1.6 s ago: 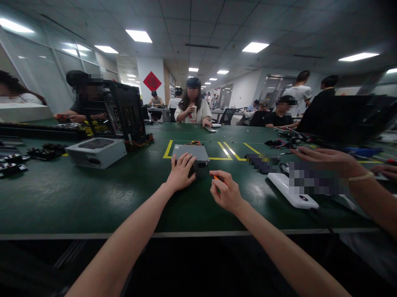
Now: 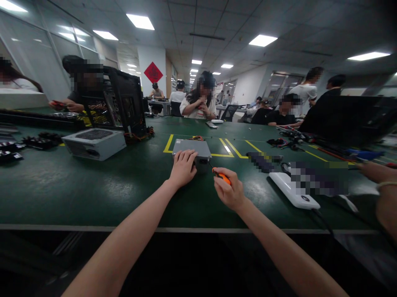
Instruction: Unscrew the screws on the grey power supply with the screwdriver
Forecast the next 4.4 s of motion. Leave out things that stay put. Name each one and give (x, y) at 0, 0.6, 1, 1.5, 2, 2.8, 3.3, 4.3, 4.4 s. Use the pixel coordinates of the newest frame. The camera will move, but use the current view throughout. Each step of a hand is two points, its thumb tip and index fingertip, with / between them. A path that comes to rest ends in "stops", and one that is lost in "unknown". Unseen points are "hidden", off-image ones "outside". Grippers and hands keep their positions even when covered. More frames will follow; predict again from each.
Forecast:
right hand: (217, 182)/(213, 180) (217, 181)/(214, 180) (217, 183)/(214, 181) (218, 182)/(217, 179) (220, 180)/(221, 175) (219, 181)/(218, 178) stops

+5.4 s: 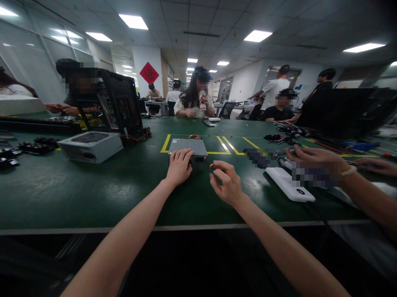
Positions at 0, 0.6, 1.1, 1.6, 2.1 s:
left hand: (189, 164)/(194, 153) (190, 164)/(194, 153) (201, 162)/(194, 154) stops

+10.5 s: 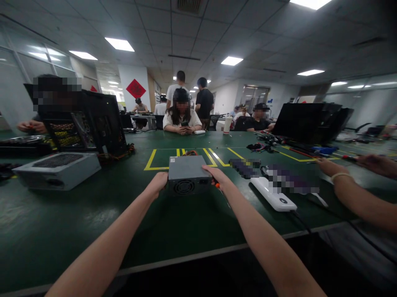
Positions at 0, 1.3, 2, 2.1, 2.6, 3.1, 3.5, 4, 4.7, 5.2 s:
grey power supply: (189, 174) (183, 175) stops
orange and black screwdriver: (218, 186) (211, 187) (208, 186) (208, 186) (208, 187) (208, 185) (218, 177) (211, 174) (216, 174) (219, 174)
right hand: (203, 166)/(205, 174) (199, 167)/(201, 172) (197, 166)/(197, 170) (197, 166)/(197, 170) (197, 166)/(198, 170) (204, 163)/(204, 167) (218, 161)/(219, 164) (206, 163)/(207, 177) (231, 158)/(217, 173) (235, 158)/(220, 174)

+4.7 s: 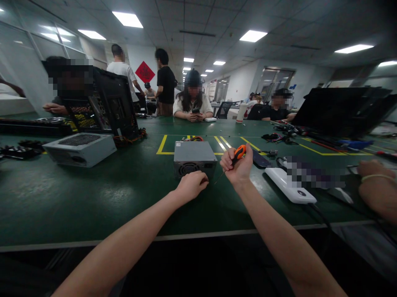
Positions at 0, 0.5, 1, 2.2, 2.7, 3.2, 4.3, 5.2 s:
orange and black screwdriver: (234, 159) (237, 160) (235, 160) (220, 187) (221, 202) (223, 208) (222, 207) (218, 210)
left hand: (206, 182)/(206, 182) (213, 185)/(213, 185) (213, 185)/(214, 185) (205, 176)/(207, 177) (199, 177)/(200, 178) (203, 184)/(207, 183) stops
right hand: (252, 143)/(234, 159) (257, 143)/(238, 160) (256, 143)/(235, 162) (233, 187)/(224, 186) (233, 208)/(227, 209) (234, 217)/(228, 217) (232, 217)/(226, 216) (220, 218)/(218, 210)

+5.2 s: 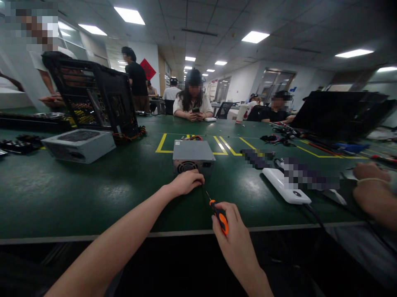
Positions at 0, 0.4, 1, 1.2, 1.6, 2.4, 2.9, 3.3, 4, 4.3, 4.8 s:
orange and black screwdriver: (215, 208) (216, 211) (219, 194) (215, 191) (213, 190) (211, 189) (208, 189) (201, 190) stops
left hand: (201, 183)/(204, 185) (201, 178)/(206, 179) (197, 167)/(200, 171) (200, 173)/(205, 174) (200, 172)/(204, 170) (198, 164)/(201, 160) (191, 162)/(193, 155) (190, 161)/(193, 154) (196, 167)/(200, 171) stops
right hand: (217, 216)/(215, 208) (216, 219)/(215, 213) (221, 203)/(220, 197) (216, 198)/(216, 194) (215, 197)/(215, 193) (211, 197)/(212, 189) (208, 194)/(208, 191) (201, 188)/(200, 189) (200, 186)/(198, 187) stops

